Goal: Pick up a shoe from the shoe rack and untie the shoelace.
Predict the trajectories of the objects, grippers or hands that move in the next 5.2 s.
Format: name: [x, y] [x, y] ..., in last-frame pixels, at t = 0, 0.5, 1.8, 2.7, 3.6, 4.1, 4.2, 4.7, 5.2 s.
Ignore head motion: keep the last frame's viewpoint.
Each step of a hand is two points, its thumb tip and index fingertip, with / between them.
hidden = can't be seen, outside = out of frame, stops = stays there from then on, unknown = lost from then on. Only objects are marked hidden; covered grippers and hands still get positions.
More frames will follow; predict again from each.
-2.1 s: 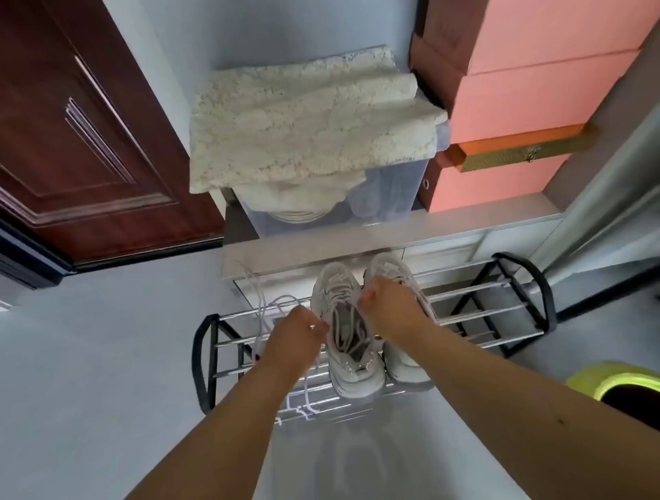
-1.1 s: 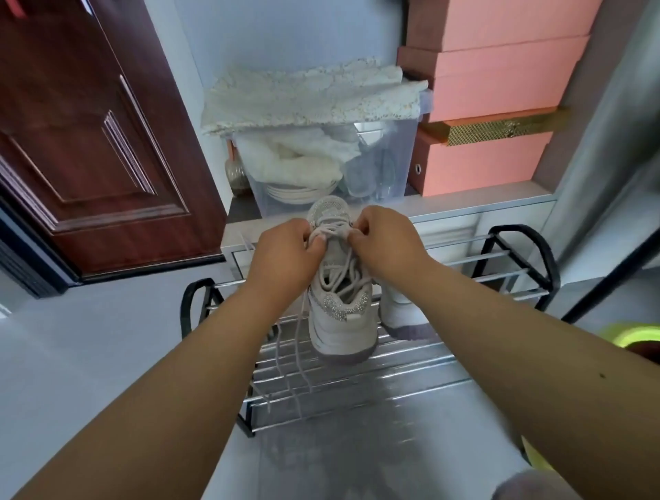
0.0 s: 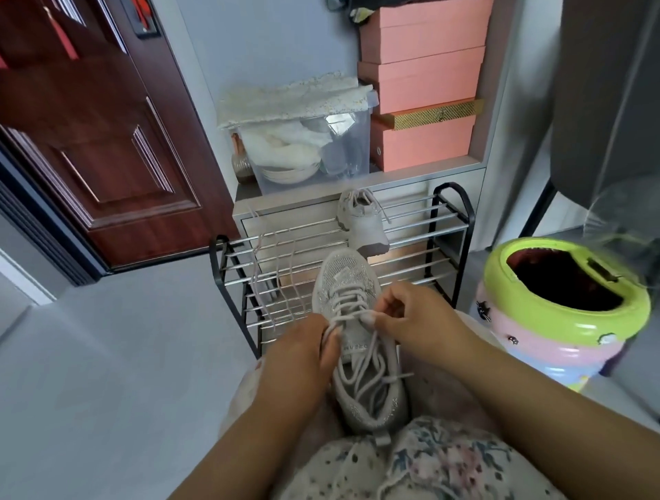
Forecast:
light gray shoelace: [356, 332] [354, 327] [354, 324] [351, 314] [353, 322] [352, 316] [352, 317] [354, 321] [346, 315]
left hand: [340, 322]/[329, 338] [341, 319]/[332, 322] [348, 335]/[337, 335] [340, 307]/[333, 311] [296, 302]/[298, 316] [330, 311]/[326, 329] [303, 290]/[303, 310] [348, 322]/[338, 332] [272, 279]/[281, 292]
right hand: [357, 314]/[375, 317] [359, 322]/[369, 313] [365, 336]/[374, 326] [376, 312]/[377, 313] [406, 281]/[414, 286] [373, 293]/[394, 305] [405, 257]/[416, 278] [368, 323]/[382, 321] [395, 268]/[412, 274]

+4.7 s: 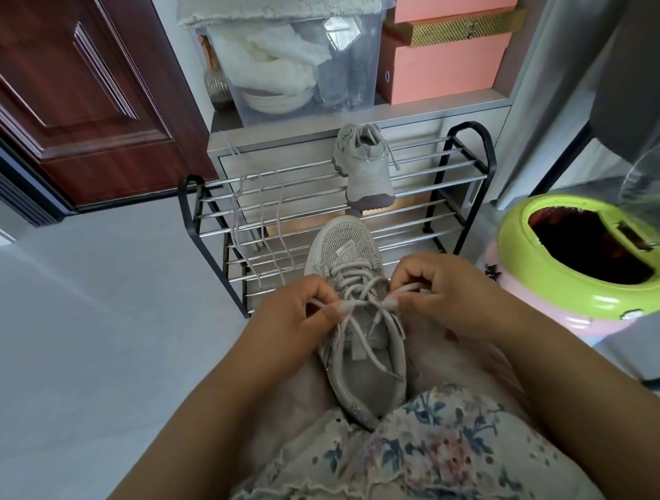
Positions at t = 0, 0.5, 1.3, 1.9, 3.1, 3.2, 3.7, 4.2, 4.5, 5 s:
light gray shoelace: [359, 299] [350, 294] [355, 295] [355, 293] [355, 289] [355, 289] [355, 287] [355, 287] [355, 290] [354, 284]
left hand: [350, 300]/[338, 312] [253, 241]/[264, 261] [336, 275]/[336, 298] [340, 275]/[335, 294] [324, 280]/[320, 307] [330, 286]/[325, 309] [323, 281]/[322, 300] [294, 260]/[301, 264] [342, 293]/[346, 299] [279, 251]/[308, 268]
right hand: [376, 302]/[393, 300] [418, 234]/[441, 245] [367, 271]/[393, 296] [364, 270]/[378, 286] [380, 273]/[389, 274] [368, 285]/[380, 282] [379, 279]/[391, 286] [409, 262]/[411, 248] [365, 300]/[374, 296] [429, 220]/[427, 233]

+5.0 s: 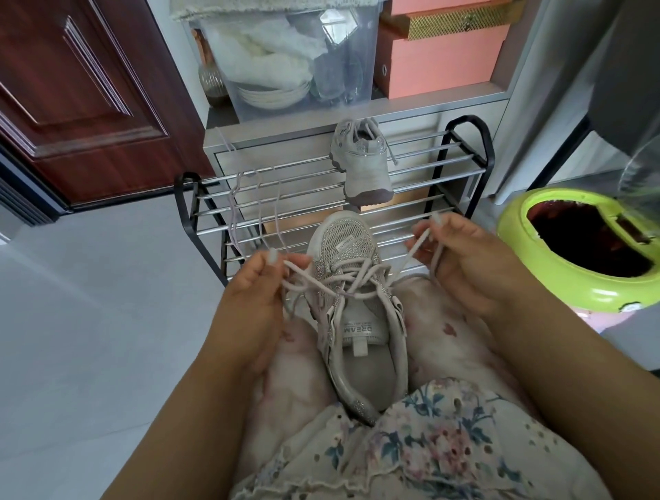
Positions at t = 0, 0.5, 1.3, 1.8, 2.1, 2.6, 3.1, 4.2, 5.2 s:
left hand: [277, 248]/[307, 265] [320, 268]/[320, 296] [317, 240]/[329, 276] [354, 274]/[343, 281] [350, 284]/[343, 291] [329, 282]/[324, 289] [284, 245]/[288, 266] [252, 243]/[257, 252] [315, 249]/[315, 275]
right hand: [429, 215]/[427, 229] [374, 266]/[396, 279] [379, 245]/[383, 260] [355, 283]/[377, 284] [359, 278]/[363, 274] [383, 273]/[400, 269] [408, 235]/[412, 221] [444, 205]/[451, 219] [372, 268]/[386, 267]

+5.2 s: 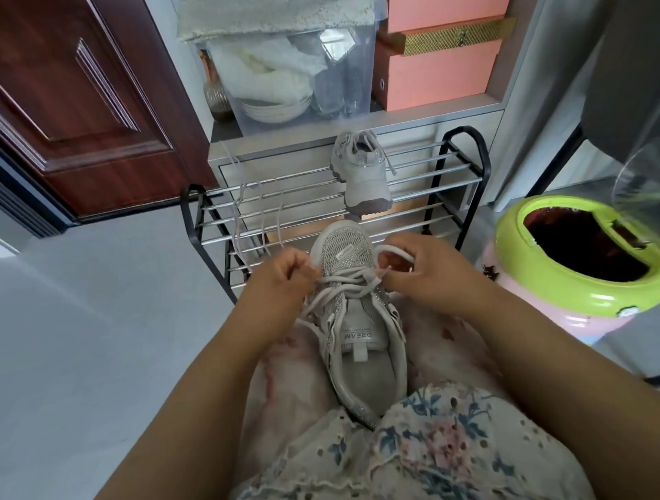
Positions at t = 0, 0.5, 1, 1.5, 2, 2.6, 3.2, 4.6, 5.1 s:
light gray shoelace: [351, 282] [352, 275] [354, 279] [355, 276] [348, 265] [340, 261] [332, 217] [339, 209] [333, 182]
left hand: [316, 257]/[316, 281] [262, 225]/[275, 246] [346, 280]/[320, 307] [321, 230]/[345, 290] [338, 237]/[345, 251] [331, 228]/[347, 240] [315, 141]/[329, 154] [328, 160]/[336, 164] [343, 128]/[342, 125]
right hand: [371, 275]/[384, 273] [431, 199]/[447, 206] [356, 281]/[401, 286] [390, 265]/[387, 285] [341, 245]/[348, 251] [352, 262]/[352, 260] [332, 219]/[335, 233] [347, 178]/[335, 213] [352, 104]/[328, 113]

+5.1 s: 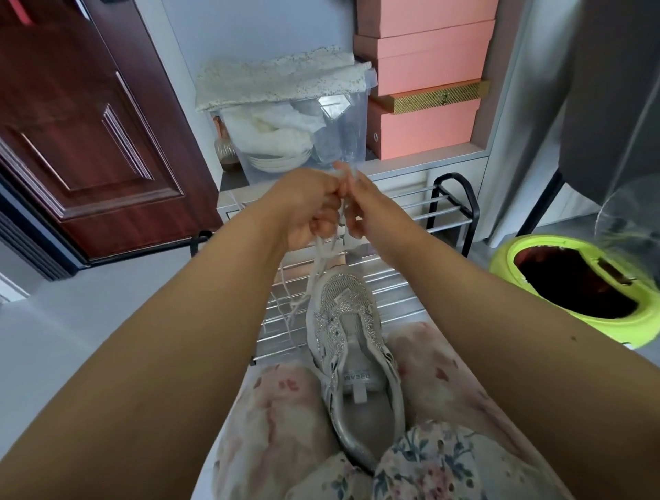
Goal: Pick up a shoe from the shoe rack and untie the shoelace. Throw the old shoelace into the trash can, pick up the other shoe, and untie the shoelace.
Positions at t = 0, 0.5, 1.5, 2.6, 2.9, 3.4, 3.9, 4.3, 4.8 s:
light gray sneaker: [354, 367] [354, 367] [354, 367] [354, 367] [357, 368] [358, 364] [335, 343] [330, 369] [331, 386]
light gray shoelace: [330, 235] [310, 222] [430, 242] hidden hidden hidden hidden hidden hidden
left hand: [338, 188]/[336, 188] [268, 186]/[269, 176] [421, 202]/[433, 217] [384, 243]/[389, 263] [356, 312]/[354, 335] [329, 335]/[339, 330] [303, 312]/[313, 310] [304, 340]/[316, 341] [308, 360]/[317, 360]
right hand: [345, 170]/[325, 177] [347, 240]/[343, 257] [422, 208]/[415, 231] [408, 236]/[411, 255] [345, 295]/[360, 319] [342, 316]/[378, 326] [323, 315]/[343, 306] [327, 345]/[337, 337] [345, 353]/[339, 354]

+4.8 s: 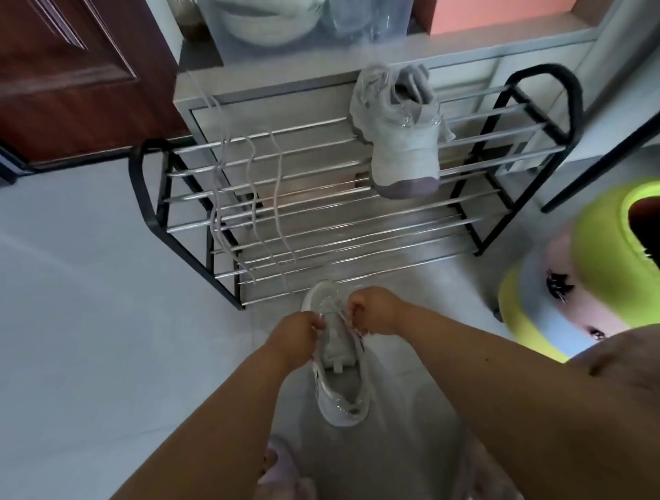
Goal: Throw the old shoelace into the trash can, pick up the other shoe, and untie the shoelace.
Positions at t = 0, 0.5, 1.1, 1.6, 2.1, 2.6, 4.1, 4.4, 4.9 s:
light gray sneaker: [337, 355] [342, 340] [336, 337] [338, 338] [340, 338] [340, 338] hidden hidden hidden
light gray sneaker: [398, 131] [398, 131] [398, 131] [398, 131] [398, 131] [404, 134] [431, 451] outside [437, 482]
left hand: [310, 326]/[322, 324] [315, 323]/[330, 324] [308, 324]/[325, 327] [321, 304]/[323, 311] [370, 168]/[367, 198] [395, 60]/[373, 86] [399, 436]/[379, 455] outside outside
right hand: [359, 322]/[351, 321] [356, 315]/[359, 315] [359, 326]/[359, 325] [353, 303]/[358, 308] [430, 176]/[430, 195] [414, 54]/[428, 67] [516, 415]/[530, 461] outside outside

